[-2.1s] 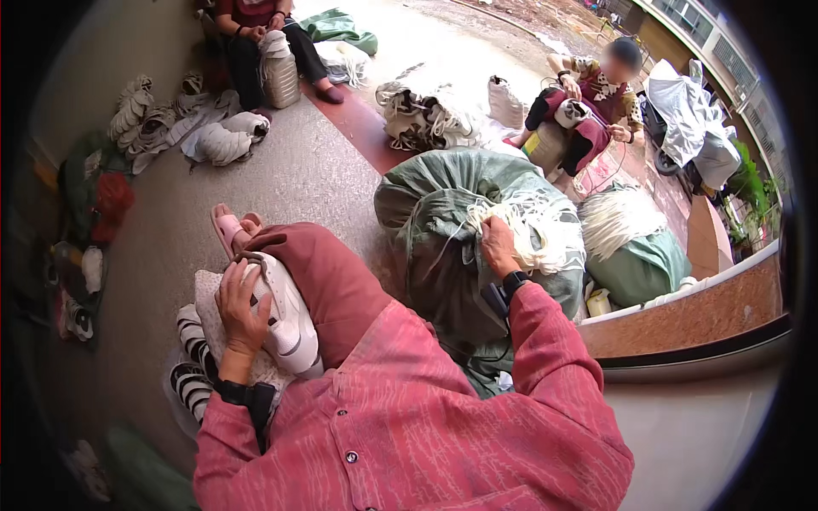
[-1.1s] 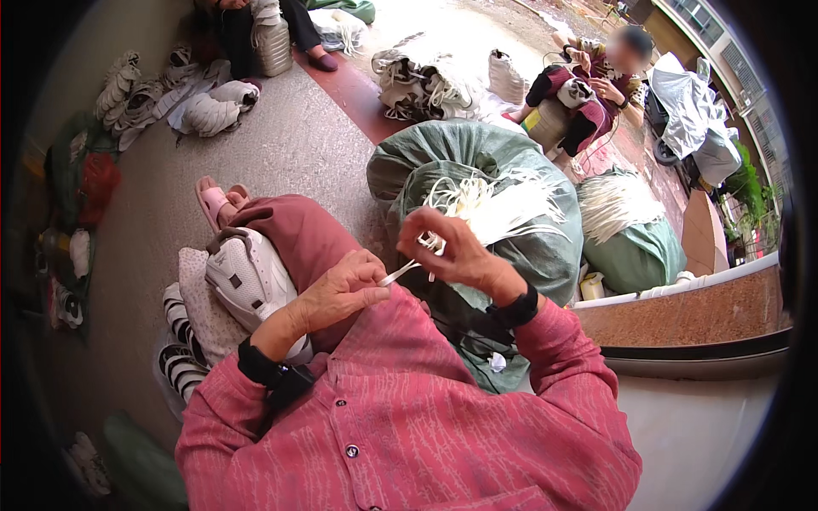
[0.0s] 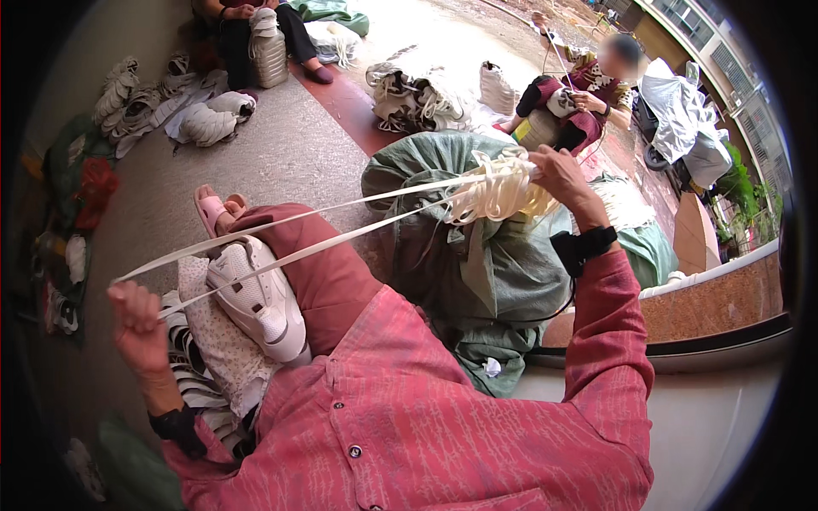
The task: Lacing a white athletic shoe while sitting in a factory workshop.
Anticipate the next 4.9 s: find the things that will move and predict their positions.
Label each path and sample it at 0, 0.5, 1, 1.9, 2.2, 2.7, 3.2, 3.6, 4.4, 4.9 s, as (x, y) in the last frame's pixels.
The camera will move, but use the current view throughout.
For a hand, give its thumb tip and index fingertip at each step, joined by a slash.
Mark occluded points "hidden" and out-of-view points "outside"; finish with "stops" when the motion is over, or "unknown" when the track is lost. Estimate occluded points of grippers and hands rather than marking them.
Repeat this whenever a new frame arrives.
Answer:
bundle of white shoelaces: (501, 188) (612, 136) (520, 229) (501, 252) stops
single white shoelace: (294, 236) (146, 355) (200, 304) (245, 289) (290, 317) (240, 297) (265, 295) (266, 304) (287, 339) (274, 302)
left hand: (108, 293)/(118, 309) (97, 331)/(104, 323) (200, 306)/(215, 308) (118, 381)/(138, 402) (129, 419)/(133, 420) (100, 349)/(98, 328) (255, 300)/(253, 291) (268, 347)/(268, 344) (268, 361)/(260, 360) (264, 308)/(259, 303)
right hand: (534, 179)/(533, 167) (657, 103)/(664, 94) (557, 263)/(558, 251) (482, 148)/(474, 146) (546, 165)/(538, 159) (470, 138)/(473, 121) (282, 287)/(285, 286) (291, 290)/(288, 286) (287, 300)/(286, 294) (285, 299)/(288, 297)

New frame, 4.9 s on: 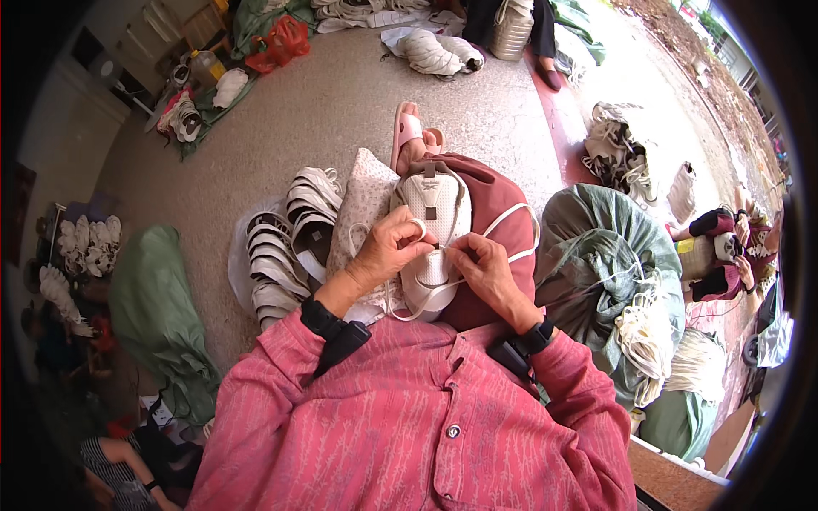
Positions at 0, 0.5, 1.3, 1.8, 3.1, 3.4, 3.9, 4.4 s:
single white shoelace: (441, 249) (440, 248) (439, 247) (435, 251) (448, 251) (451, 248) (436, 244) (359, 261)
left hand: (430, 248)/(429, 241) (429, 251)/(428, 243) (430, 251)/(431, 243) (426, 254)/(418, 231) (434, 189)/(422, 166) (433, 187)/(421, 161) (426, 249)/(421, 237) (265, 274)/(259, 273)
right hand: (451, 253)/(452, 253) (450, 257)/(453, 255) (444, 258)/(445, 250) (445, 253)/(446, 245) (461, 182)/(453, 170) (461, 180)/(454, 168) (452, 248)/(453, 235) (466, 254)/(454, 231)

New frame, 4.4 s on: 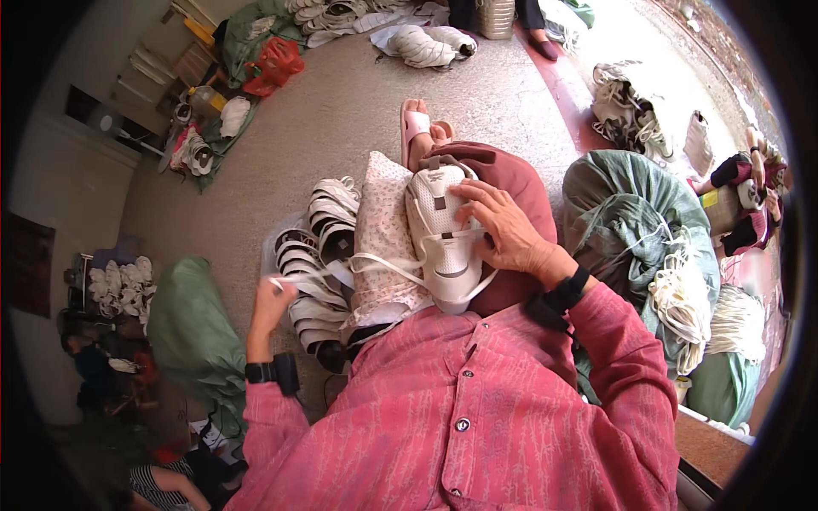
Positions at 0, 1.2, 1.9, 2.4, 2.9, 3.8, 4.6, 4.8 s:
single white shoelace: (383, 263) (500, 232) (438, 242) (446, 238) (447, 237) (465, 243) (472, 243) (474, 244)
left hand: (294, 289)/(288, 288) (452, 252)/(446, 265) (209, 313)/(210, 298) (207, 338)/(211, 329) (211, 280)/(218, 264) (459, 227)/(460, 225) stops
right hand: (484, 242)/(467, 221) (627, 243)/(618, 228) (636, 269)/(620, 298) (725, 261)/(721, 247) (701, 258)/(703, 246) (475, 244)/(478, 249) (481, 237)/(472, 217) (477, 238)/(475, 220)

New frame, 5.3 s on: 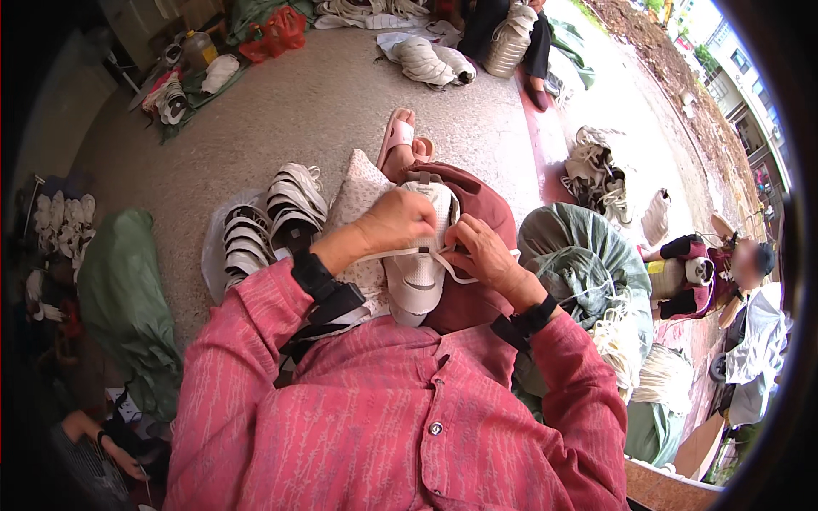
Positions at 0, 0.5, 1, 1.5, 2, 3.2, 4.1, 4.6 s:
left hand: (428, 241)/(432, 232) (379, 238)/(377, 222) (396, 253)/(394, 257) (406, 254)/(397, 253) (409, 245)/(409, 210) (409, 254)/(402, 236) (402, 253)/(393, 238) (425, 229)/(423, 218)
right hand: (445, 259)/(452, 244) (454, 249)/(449, 242) (446, 222)/(442, 223) (433, 246)/(420, 239) (423, 236)/(420, 232) (419, 237)/(418, 233) (416, 243)/(413, 240) (445, 188)/(441, 188)

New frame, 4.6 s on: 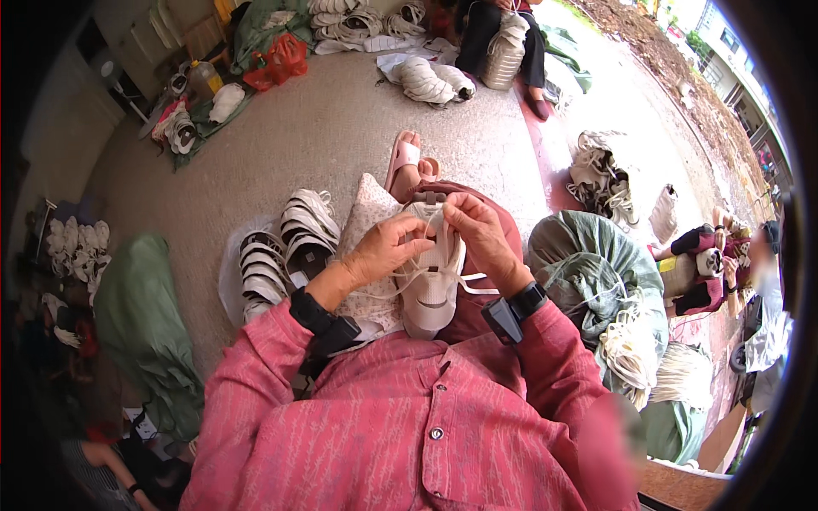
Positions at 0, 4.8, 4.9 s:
single white shoelace: (441, 268) (526, 246) (540, 259)
left hand: (434, 246)/(432, 236) (503, 337)/(493, 333) (482, 310)/(467, 325)
right hand: (450, 205)/(446, 206) (741, 155)/(741, 136) (711, 171)/(708, 157)

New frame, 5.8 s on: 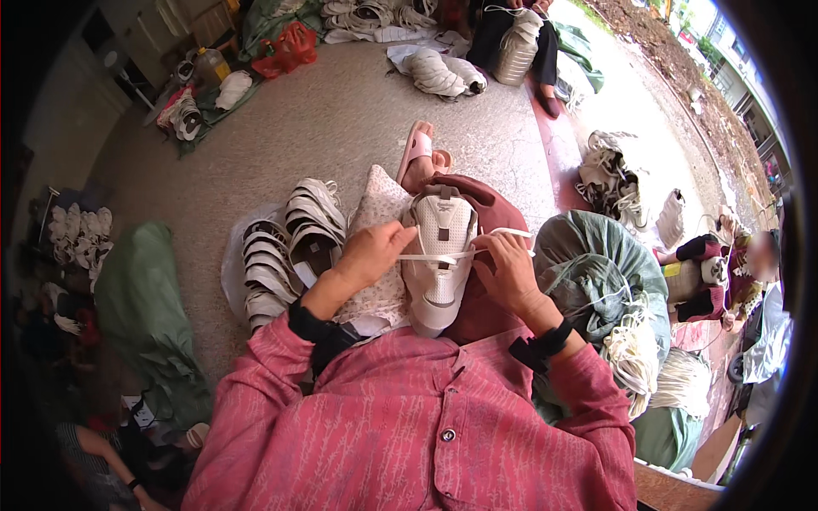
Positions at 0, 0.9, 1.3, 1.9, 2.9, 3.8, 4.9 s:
single white shoelace: (441, 257) (464, 254) (479, 260) (461, 268) (469, 281) (404, 212) (429, 259)
left hand: (410, 232)/(399, 241) (429, 260)/(429, 259) (433, 236)/(435, 221) (454, 249)/(457, 242) (457, 255)/(458, 248) (242, 68)/(238, 70) (428, 325)/(440, 315)
right hand: (480, 258)/(478, 243) (515, 243)/(520, 249) (579, 249)/(579, 238) (476, 266)/(473, 263) (477, 263)/(471, 227) (466, 229)/(467, 224) (453, 193)/(452, 199)

